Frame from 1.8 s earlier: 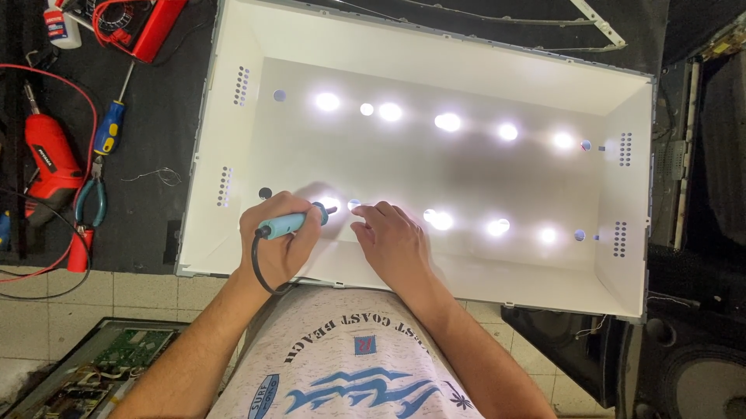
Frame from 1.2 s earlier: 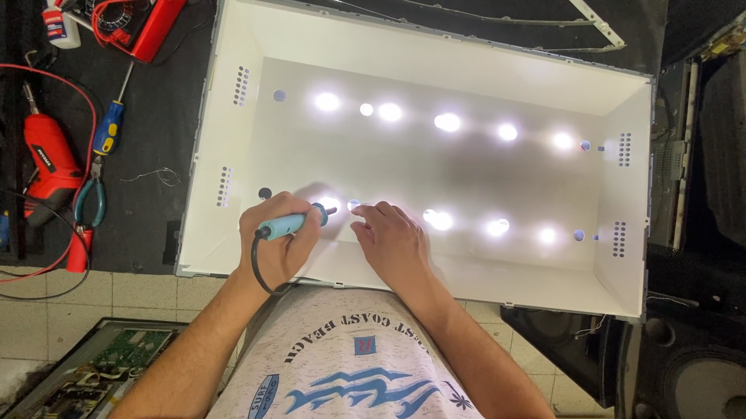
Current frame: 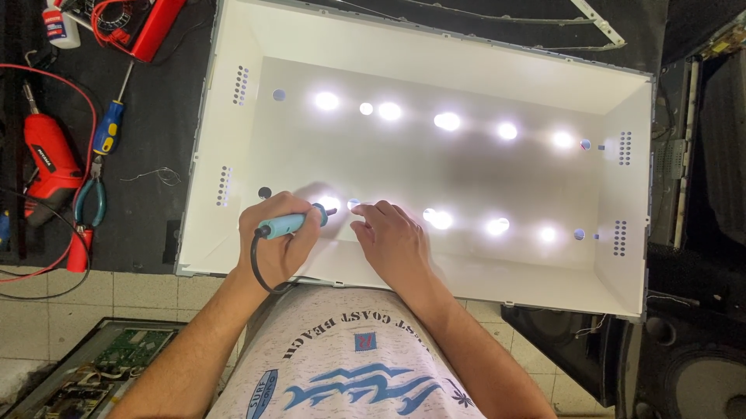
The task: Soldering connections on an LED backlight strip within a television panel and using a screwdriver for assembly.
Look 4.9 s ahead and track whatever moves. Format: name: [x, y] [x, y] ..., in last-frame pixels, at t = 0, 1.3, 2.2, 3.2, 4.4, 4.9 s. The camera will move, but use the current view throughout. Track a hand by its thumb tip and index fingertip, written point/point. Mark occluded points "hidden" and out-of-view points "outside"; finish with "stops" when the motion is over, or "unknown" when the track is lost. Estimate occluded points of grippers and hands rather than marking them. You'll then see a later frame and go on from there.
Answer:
light blue soldering iron: [302, 220] [276, 227] [184, 226] [52, 261] outside outside
thin solder wire: [154, 172] [154, 172] [154, 172] [156, 179] [49, 200] [49, 199]
left hand: [316, 208]/[313, 220] [288, 211]/[286, 222] [158, 220]/[167, 225] [35, 266]/[45, 274] outside outside
right hand: [356, 217]/[354, 210] [356, 218]/[356, 211] [351, 225]/[350, 218] [158, 175]/[167, 174] [63, 198]/[14, 171] [67, 198]/[18, 175]

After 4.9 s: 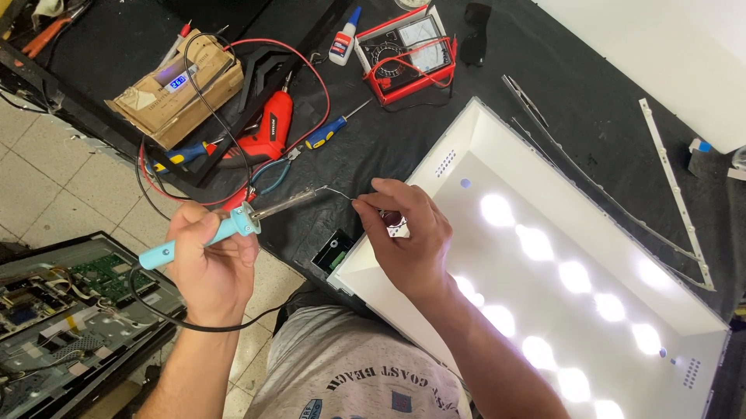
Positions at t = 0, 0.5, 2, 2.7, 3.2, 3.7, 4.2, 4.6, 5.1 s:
light blue soldering iron: [239, 221] [240, 220] [237, 222] [238, 222] [239, 223] [212, 240] [151, 347] [183, 332] [418, 301]
thin solder wire: [343, 194] [343, 193] [338, 194] [336, 194] [334, 194] [331, 192] [348, 177] [360, 167] [366, 173]
left hand: [215, 220]/[217, 232] [215, 219]/[218, 232] [212, 220]/[213, 235] [212, 221]/[214, 236] [213, 222]/[214, 234] [185, 240]/[188, 252] [141, 353]/[144, 363] [157, 334]/[159, 350] [411, 287]/[401, 295]
right hand: [360, 203]/[373, 183] [358, 202]/[372, 183] [347, 201]/[360, 181] [343, 198]/[355, 180] [337, 196]/[350, 178] [331, 191]/[342, 177] [341, 174]/[336, 162] [368, 184]/[366, 167] [535, 316]/[533, 309]

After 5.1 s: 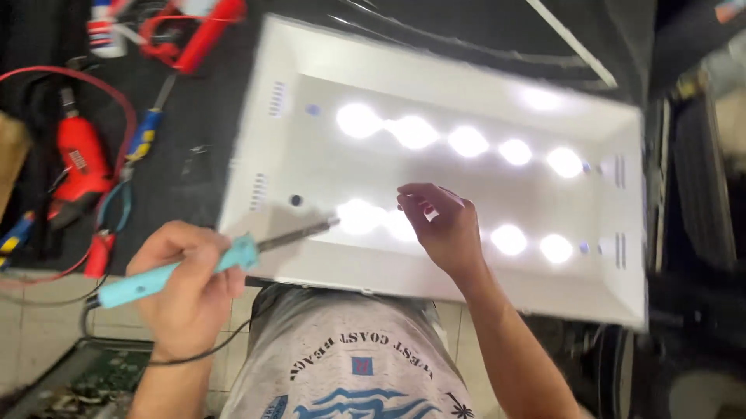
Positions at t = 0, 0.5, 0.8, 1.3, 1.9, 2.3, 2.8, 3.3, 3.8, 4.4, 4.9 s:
light blue soldering iron: [237, 254] [324, 219] [325, 229] [334, 230] [337, 231] [341, 234] [338, 238] stops
left hand: [210, 245]/[215, 257] [320, 200]/[313, 222] [322, 209]/[317, 232] [329, 213]/[323, 236] [339, 214]/[330, 238] [346, 219]/[333, 243] [345, 222]/[330, 247] stops
right hand: [403, 201]/[399, 195] [403, 235]/[397, 234] [388, 231]/[387, 223] [381, 230]/[381, 218] stops

